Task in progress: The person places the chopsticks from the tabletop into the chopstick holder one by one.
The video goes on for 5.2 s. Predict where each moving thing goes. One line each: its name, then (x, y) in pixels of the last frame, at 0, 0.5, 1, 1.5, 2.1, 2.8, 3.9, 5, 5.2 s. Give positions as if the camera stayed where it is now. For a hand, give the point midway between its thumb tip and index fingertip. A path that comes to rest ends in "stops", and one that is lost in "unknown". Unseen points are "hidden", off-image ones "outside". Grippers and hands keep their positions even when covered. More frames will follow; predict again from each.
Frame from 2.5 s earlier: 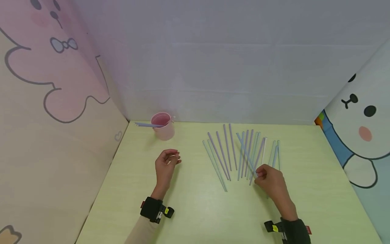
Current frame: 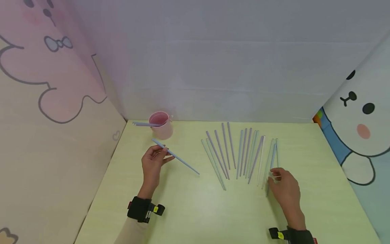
blue chopstick: (176, 157) (150, 138) (132, 126) (131, 123) (145, 124) stops
green chopstick: (278, 162) (278, 162) (278, 162) (278, 162) (278, 162) (279, 166) (272, 164) (228, 160) (221, 159)
left hand: (165, 148) (138, 133) (120, 123) (120, 122) (136, 125) (145, 143) (165, 154) (188, 163) (191, 162)
right hand: (270, 175) (279, 175) (283, 173) (281, 174) (283, 174) (284, 180) (277, 179) (239, 177) (233, 177)

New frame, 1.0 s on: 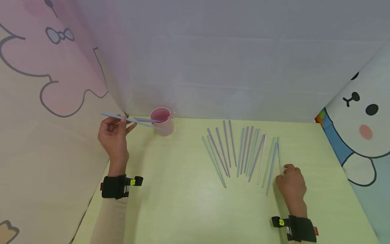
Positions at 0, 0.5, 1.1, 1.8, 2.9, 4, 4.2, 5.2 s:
blue chopstick: (133, 121) (132, 119) (147, 120) stops
green chopstick: (280, 163) (280, 163) (280, 163) (282, 165) (275, 163) (231, 158) (224, 157) (204, 160)
left hand: (122, 118) (122, 117) (138, 121) (146, 139) (166, 151) (189, 161) (193, 159) (198, 154)
right hand: (283, 172) (282, 173) (283, 173) (285, 179) (278, 178) (240, 175) (234, 176) (217, 176)

